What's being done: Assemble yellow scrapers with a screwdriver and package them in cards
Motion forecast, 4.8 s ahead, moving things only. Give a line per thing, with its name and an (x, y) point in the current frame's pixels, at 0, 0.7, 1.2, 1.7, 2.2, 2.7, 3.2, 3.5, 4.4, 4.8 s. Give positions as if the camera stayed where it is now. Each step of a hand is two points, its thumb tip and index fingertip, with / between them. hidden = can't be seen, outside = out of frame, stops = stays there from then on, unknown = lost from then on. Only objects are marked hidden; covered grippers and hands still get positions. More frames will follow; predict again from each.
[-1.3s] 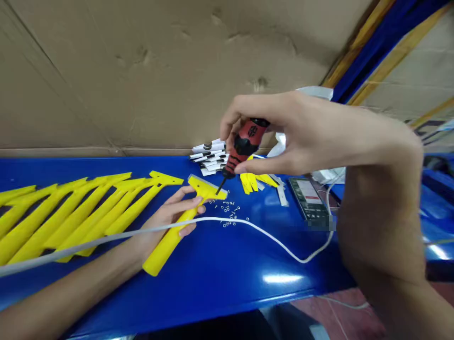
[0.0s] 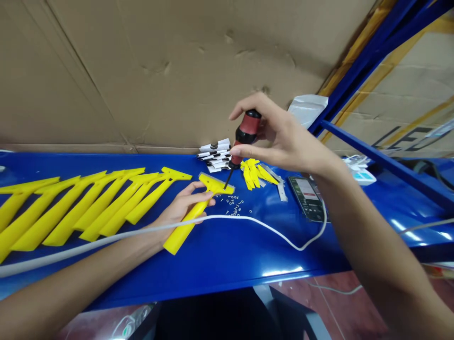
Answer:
yellow scraper with blade: (194, 213) (193, 216) (193, 210) (193, 213) (194, 214) (193, 214) (194, 214) (196, 219) (201, 228) (201, 229)
red and black screwdriver: (243, 144) (264, 164) (295, 154) (282, 165) (274, 169) (269, 171) (279, 164) (273, 165) (252, 175) (255, 172)
left hand: (215, 193)/(208, 185) (219, 195)/(212, 188) (215, 190)/(207, 181) (218, 192)/(208, 182) (218, 192)/(211, 183) (218, 192)/(210, 184) (217, 193)/(211, 185) (221, 199)/(214, 191) (229, 213)/(224, 203) (230, 206)/(225, 205)
right hand: (233, 162)/(230, 123) (251, 184)/(270, 141) (287, 156)/(328, 125) (269, 170)/(302, 135) (267, 172)/(290, 139) (259, 178)/(283, 141) (273, 163)/(297, 139) (279, 153)/(290, 142) (253, 168)/(265, 162) (257, 165)/(270, 156)

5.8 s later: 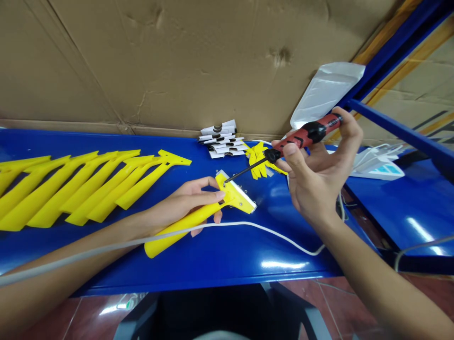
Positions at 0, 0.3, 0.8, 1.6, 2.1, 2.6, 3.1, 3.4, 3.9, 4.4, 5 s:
red and black screwdriver: (291, 144) (290, 144) (289, 146) (293, 146) (299, 150) (306, 158) (300, 154) (294, 150) (248, 119) (270, 139) (278, 135)
left hand: (228, 192)/(226, 192) (228, 191)/(226, 192) (228, 192)/(225, 193) (228, 194)/(226, 195) (227, 191)/(224, 193) (228, 191)/(221, 193) (230, 194)/(222, 194) (229, 192)/(220, 191) (221, 181)/(210, 182) (225, 183)/(214, 184) (221, 182)/(212, 184)
right hand: (281, 150)/(326, 110) (283, 152)/(333, 115) (281, 154)/(329, 115) (276, 162)/(341, 114) (281, 177)/(377, 116) (269, 184)/(384, 122) unknown

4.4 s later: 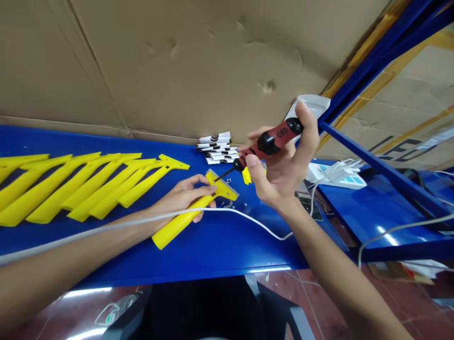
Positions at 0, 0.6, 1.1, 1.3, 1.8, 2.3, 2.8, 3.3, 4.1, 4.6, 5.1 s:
red and black screwdriver: (260, 149) (265, 147) (256, 150) (260, 148) (265, 144) (262, 145) (260, 145) (261, 145) (259, 145) (256, 143) (254, 141)
right hand: (241, 166)/(290, 105) (251, 170)/(303, 111) (248, 170)/(289, 116) (250, 171)/(297, 112) (244, 169)/(308, 102) (244, 168)/(295, 109) (244, 171)/(293, 110) (246, 172)/(293, 107) (240, 173)/(293, 108) (237, 167)/(300, 101) (229, 169)/(296, 101)

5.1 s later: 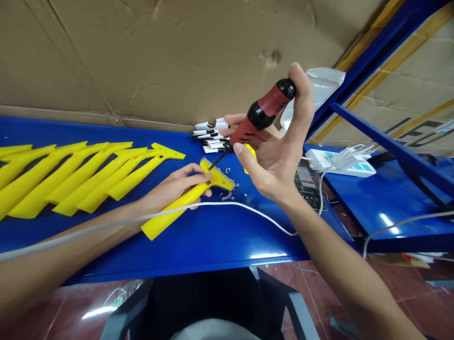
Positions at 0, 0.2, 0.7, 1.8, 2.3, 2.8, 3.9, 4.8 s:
yellow scraper with blade: (183, 200) (184, 202) (184, 203) (183, 202) (183, 200) (181, 200) (188, 183) (172, 168)
red and black screwdriver: (253, 121) (256, 122) (257, 124) (256, 125) (253, 126) (253, 126) (262, 120) (259, 115)
left hand: (216, 174)/(204, 176) (218, 178)/(206, 178) (217, 179)/(208, 181) (218, 180)/(207, 182) (214, 177)/(203, 178) (215, 178)/(205, 177) (205, 170)/(201, 152) (182, 144)/(184, 143)
right hand: (223, 156)/(307, 63) (225, 165)/(310, 63) (226, 156)/(311, 61) (222, 164)/(296, 62) (229, 157)/(302, 62) (223, 162)/(309, 60) (275, 108)/(281, 109) (266, 119)/(265, 111)

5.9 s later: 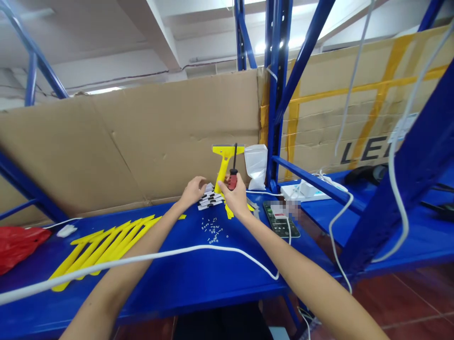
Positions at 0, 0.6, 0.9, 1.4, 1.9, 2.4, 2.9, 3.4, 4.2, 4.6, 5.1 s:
yellow scraper with blade: (207, 180) (219, 169) (220, 169) (206, 191) (220, 191) (215, 193) (217, 192) (217, 192) (220, 190) stops
red and black screwdriver: (221, 181) (231, 175) (230, 175) (215, 190) (228, 189) (225, 192) (225, 191) (227, 190) (232, 188) (230, 190) (232, 192)
black and white packaging card: hidden (206, 194) (197, 185) (196, 200) (205, 203) (203, 207) (202, 204) (196, 204) (203, 207) (205, 210) (206, 210)
left hand: (208, 183)/(208, 181) (210, 192)/(210, 194) (196, 188)/(199, 187) (190, 215)/(198, 216) (206, 221)/(196, 193) (204, 222)/(197, 193) (204, 223)/(189, 193) (191, 220)/(181, 192) (209, 225)/(193, 195) (212, 228)/(194, 196) (214, 229)/(195, 195)

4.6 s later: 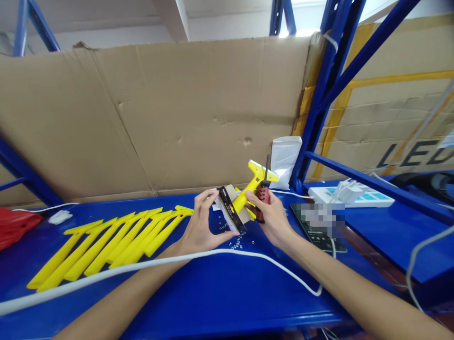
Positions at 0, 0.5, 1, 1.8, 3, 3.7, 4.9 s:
yellow scraper with blade: (250, 189) (252, 190) (256, 191) (247, 193) (218, 184) (230, 191) (224, 198)
red and black screwdriver: (265, 187) (267, 190) (272, 190) (267, 191) (255, 194) (274, 188) (279, 182)
black and white packaging card: (231, 210) (232, 210) (234, 210) (232, 206) (218, 194) (234, 183) (242, 180)
left hand: (236, 232)/(220, 192) (238, 234)/(221, 190) (241, 235)/(222, 190) (238, 230)/(212, 185) (221, 205)/(220, 201) (228, 214)/(228, 198) (224, 208)/(221, 202)
right hand: (245, 192)/(250, 191) (243, 194)/(249, 192) (245, 193)/(254, 191) (244, 194)/(244, 193) (236, 199)/(234, 188) (248, 189)/(252, 188) (257, 180)/(264, 189)

